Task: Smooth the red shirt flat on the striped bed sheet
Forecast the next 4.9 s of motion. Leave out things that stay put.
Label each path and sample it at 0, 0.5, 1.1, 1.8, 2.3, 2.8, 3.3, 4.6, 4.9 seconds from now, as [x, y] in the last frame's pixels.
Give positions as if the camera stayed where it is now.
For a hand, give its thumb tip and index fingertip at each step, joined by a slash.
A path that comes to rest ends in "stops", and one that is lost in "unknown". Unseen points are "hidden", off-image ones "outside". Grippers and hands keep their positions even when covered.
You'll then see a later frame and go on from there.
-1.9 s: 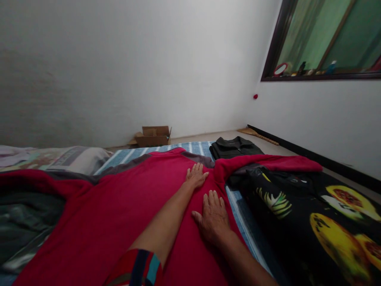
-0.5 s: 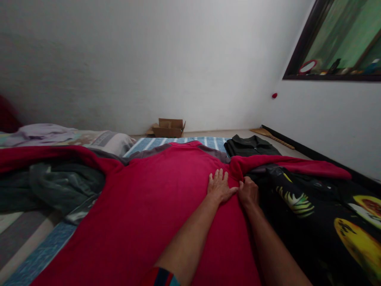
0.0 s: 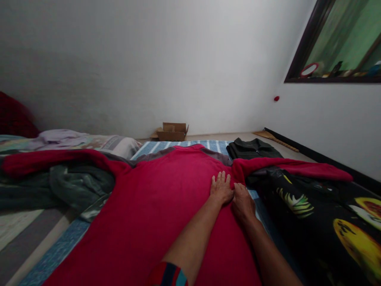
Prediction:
red long-sleeved shirt: [176, 199] [175, 204] [179, 211] stops
left hand: [234, 187]/[228, 176] [227, 194]/[220, 181] [205, 213]/[193, 197] [205, 216]/[193, 199] [205, 252]/[191, 222] [212, 280]/[195, 237] unknown
right hand: [235, 192]/[231, 190] [234, 192]/[230, 192] [230, 197]/[229, 198] [221, 217]/[228, 204] stops

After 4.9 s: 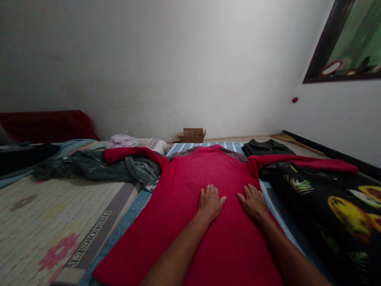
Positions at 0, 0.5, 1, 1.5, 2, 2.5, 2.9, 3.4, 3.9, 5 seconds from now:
left hand: [225, 197]/[216, 189] [223, 195]/[217, 190] [227, 191]/[218, 182] [227, 189]/[217, 181] unknown

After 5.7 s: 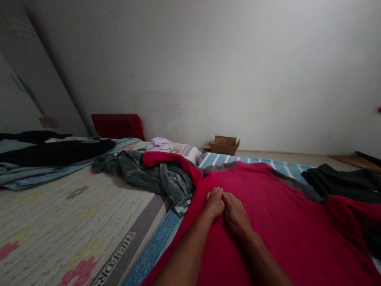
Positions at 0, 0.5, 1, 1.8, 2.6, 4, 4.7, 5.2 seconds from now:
left hand: [221, 197]/[223, 189] [205, 198]/[210, 192] [204, 214]/[207, 203] [225, 180]/[225, 175] [232, 171]/[227, 169] unknown
right hand: [224, 204]/[221, 194] [216, 208]/[220, 197] [216, 208]/[220, 197] [216, 206]/[221, 194] [218, 200]/[223, 190] [280, 247]/[290, 232] outside/[326, 260] outside/[326, 265]

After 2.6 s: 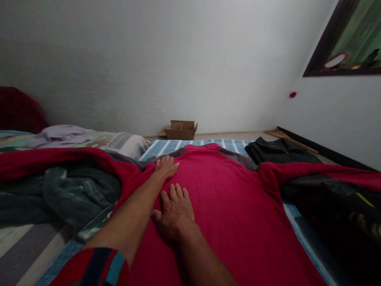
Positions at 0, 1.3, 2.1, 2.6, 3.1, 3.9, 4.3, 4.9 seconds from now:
right hand: [150, 211]/[162, 191] [215, 252]/[228, 222] [244, 284]/[256, 237] outside/[257, 241] outside/[250, 244] outside/[248, 248] outside/[247, 249] outside/[250, 250]

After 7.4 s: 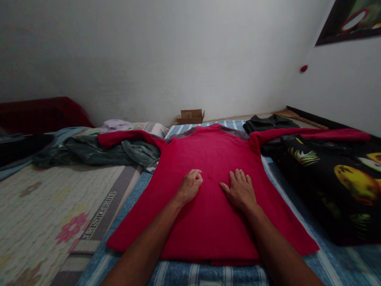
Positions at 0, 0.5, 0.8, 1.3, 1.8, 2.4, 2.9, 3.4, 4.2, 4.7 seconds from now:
left hand: [200, 179]/[201, 182] [206, 176]/[207, 180] [206, 177]/[210, 179] [209, 176]/[211, 180] [209, 174]/[210, 178] stops

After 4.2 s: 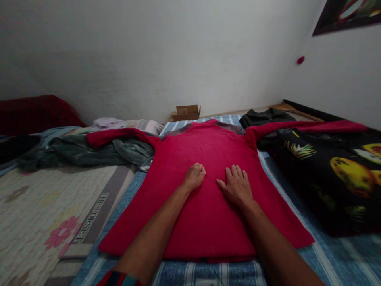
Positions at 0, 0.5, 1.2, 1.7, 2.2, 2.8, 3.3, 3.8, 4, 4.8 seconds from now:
red long-sleeved shirt: [204, 164] [204, 164] [204, 164] [204, 164] [204, 164] [204, 164] [204, 164] [204, 173] stops
left hand: [203, 171]/[204, 175] [203, 172]/[204, 175] [200, 171]/[201, 175] [191, 218]/[188, 223] outside/[170, 285] [160, 272]/[180, 249] [156, 273]/[183, 246] [159, 260]/[176, 243] [158, 256]/[173, 243] [156, 255]/[172, 242]
right hand: [218, 180]/[227, 169] [218, 180]/[227, 170] [218, 180]/[227, 169] [218, 180]/[227, 169] [217, 179]/[226, 169] [218, 184]/[222, 178] [192, 272]/[183, 252] [190, 271]/[183, 252] [193, 268]/[183, 250] [209, 257]/[195, 242]

